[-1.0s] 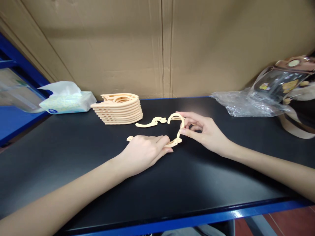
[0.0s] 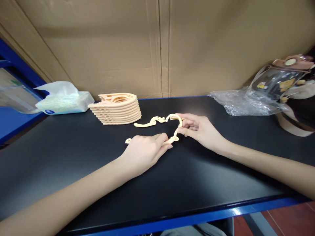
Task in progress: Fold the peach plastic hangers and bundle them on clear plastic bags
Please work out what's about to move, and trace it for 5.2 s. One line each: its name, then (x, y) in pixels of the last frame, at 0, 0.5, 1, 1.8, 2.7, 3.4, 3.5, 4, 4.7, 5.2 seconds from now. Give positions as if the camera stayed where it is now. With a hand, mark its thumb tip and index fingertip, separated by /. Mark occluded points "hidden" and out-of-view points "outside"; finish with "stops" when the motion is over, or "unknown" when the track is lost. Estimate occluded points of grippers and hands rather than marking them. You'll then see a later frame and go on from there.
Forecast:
peach plastic hanger with hook: (171, 140) (163, 133) (151, 140) (153, 141) (154, 146) (156, 144) (157, 144) (159, 144) (161, 144) (159, 140)
peach plastic hanger arm: (175, 118) (180, 119) (182, 117) (174, 139) (174, 144) (178, 145) (178, 145) (178, 145) (183, 138) (179, 130)
left hand: (169, 144)/(160, 147) (163, 139)/(166, 135) (159, 129)/(159, 134) (162, 132)/(165, 133) (165, 139)/(166, 138) (166, 140)/(170, 138) (166, 139)/(170, 139) (164, 140)/(165, 151) (167, 150)/(162, 149) (166, 144)/(157, 148)
right hand: (176, 130)/(173, 116) (184, 118)/(180, 115) (188, 117)/(183, 120) (175, 143)/(173, 138) (175, 147)/(176, 143) (174, 149)/(182, 147) (173, 149)/(184, 148) (174, 150)/(186, 150) (175, 142)/(183, 133) (178, 140)/(173, 134)

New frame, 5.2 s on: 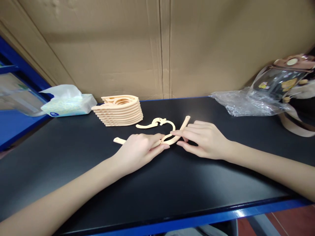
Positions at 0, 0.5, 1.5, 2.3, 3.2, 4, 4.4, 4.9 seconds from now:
peach plastic hanger with hook: (161, 141) (166, 149) (181, 143) (180, 145) (188, 131) (192, 126) (192, 126) (190, 128)
peach plastic hanger arm: (181, 131) (177, 129) (176, 126) (175, 127) (186, 119) (191, 116) (191, 115) (189, 117)
small peach plastic hanger clip: (150, 125) (150, 125) (150, 125) (150, 125) (155, 125) (155, 126) (159, 134) (163, 136)
left hand: (168, 145)/(159, 149) (170, 155)/(169, 147) (167, 148)/(169, 145) (158, 133)/(161, 131) (153, 128)/(154, 126) (150, 128)/(154, 127) (149, 135)/(156, 132) (163, 138)/(156, 145)
right hand: (180, 141)/(175, 135) (178, 142)/(176, 136) (188, 126)/(186, 131) (178, 146)/(177, 138) (179, 144)/(181, 142) (180, 138)/(180, 135) (180, 138)/(180, 135) (180, 142)/(182, 140)

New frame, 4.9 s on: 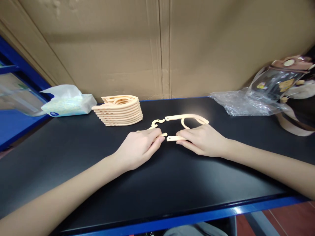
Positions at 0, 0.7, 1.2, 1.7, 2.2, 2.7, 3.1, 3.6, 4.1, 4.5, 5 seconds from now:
peach plastic hanger with hook: (189, 127) (189, 128) (188, 130) (188, 131) (186, 134) (186, 134) (186, 134) (186, 134) (181, 132) (181, 138) (181, 139)
peach plastic hanger arm: (188, 116) (187, 117) (186, 118) (186, 119) (184, 123) (184, 123) (184, 124) (184, 123) (183, 121) (178, 119) (177, 119)
small peach plastic hanger clip: (163, 135) (163, 142) (164, 145) (163, 146) (164, 147) (162, 149) (162, 150) (161, 152) (158, 148) (157, 146) (158, 134)
left hand: (163, 137)/(156, 144) (168, 148)/(157, 150) (167, 148)/(157, 150) (167, 148)/(156, 150) (167, 148)/(155, 150) (168, 149)/(156, 151) (167, 149)/(156, 152) (169, 152)/(156, 152) (164, 147)/(159, 148) (163, 146)/(157, 147) (160, 147)/(160, 149)
right hand: (179, 141)/(181, 139) (179, 145)/(181, 141) (178, 147)/(180, 143) (178, 148)/(179, 144) (177, 149)/(179, 147) (177, 149)/(179, 149) (177, 149)/(179, 149) (177, 149)/(181, 149) (179, 146)/(175, 140) (184, 125)/(180, 126) (185, 125)/(180, 127)

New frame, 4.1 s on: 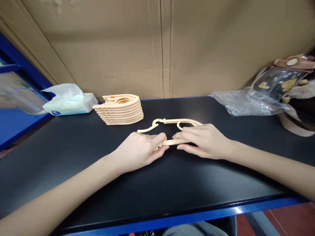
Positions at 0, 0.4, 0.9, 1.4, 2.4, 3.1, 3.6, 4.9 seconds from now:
peach plastic hanger with hook: (181, 131) (181, 137) (181, 138) (181, 138) (181, 138) (182, 141) (182, 141) (176, 141)
peach plastic hanger arm: (183, 121) (178, 119) (177, 118) (177, 115) (180, 111) (179, 112) (179, 114) (173, 122)
small peach plastic hanger clip: (158, 147) (157, 145) (158, 134) (160, 123) (166, 125) (171, 136) (174, 140) (165, 135)
left hand: (165, 146)/(160, 148) (163, 145)/(158, 146) (161, 146)/(160, 148) (154, 138)/(166, 140) (158, 138)/(165, 140) (163, 149)/(169, 137) (160, 150)/(171, 141) (159, 139)/(168, 132)
right hand: (180, 145)/(175, 139) (184, 124)/(181, 125) (186, 124)/(181, 126) (188, 123)/(182, 123) (188, 121)/(183, 119) (187, 122)/(182, 119) (187, 122)/(181, 118) (184, 130)/(176, 125)

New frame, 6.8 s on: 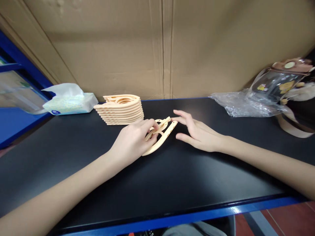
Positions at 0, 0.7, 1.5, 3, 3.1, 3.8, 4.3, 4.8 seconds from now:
peach plastic hanger with hook: (154, 138) (154, 137) (152, 139) (150, 137) (150, 137) (158, 129) (161, 126) (162, 126)
peach plastic hanger arm: (160, 142) (158, 143) (158, 152) (156, 150) (156, 150) (160, 150) (162, 150) (168, 137)
small peach plastic hanger clip: (160, 122) (175, 125) (178, 124) (185, 130) (185, 130) (185, 129) (185, 130) (181, 128)
left hand: (156, 134)/(157, 132) (156, 133)/(159, 134) (155, 132)/(158, 132) (152, 128)/(154, 127) (152, 128)/(154, 127) (161, 134)/(160, 138) (167, 153)/(165, 147) (164, 142)/(162, 144)
right hand: (176, 137)/(172, 113) (183, 124)/(180, 120) (186, 127)/(179, 130) (186, 125)/(186, 129) (185, 125)/(186, 129) (184, 135)/(186, 131) (185, 133)/(187, 133) (184, 126)/(187, 132)

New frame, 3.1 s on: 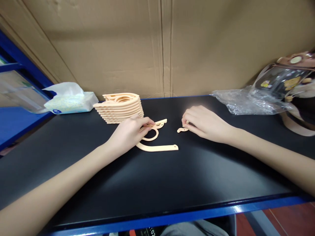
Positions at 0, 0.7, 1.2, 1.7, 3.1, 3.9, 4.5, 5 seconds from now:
peach plastic hanger with hook: (150, 135) (157, 128) (161, 124) (161, 124) (161, 126) (163, 126) stops
peach plastic hanger arm: (156, 149) (160, 149) (162, 148) (168, 136) stops
left hand: (152, 126)/(154, 126) (160, 133)/(159, 136) (167, 152)/(164, 146) (164, 140)/(162, 142) (166, 141)/(163, 144) stops
right hand: (185, 124)/(186, 127) (184, 133)/(186, 129) (185, 131)/(187, 131) (184, 124)/(187, 131) (177, 131)/(184, 139) (177, 132)/(186, 136) (179, 135)/(186, 134) (179, 135)/(185, 134)

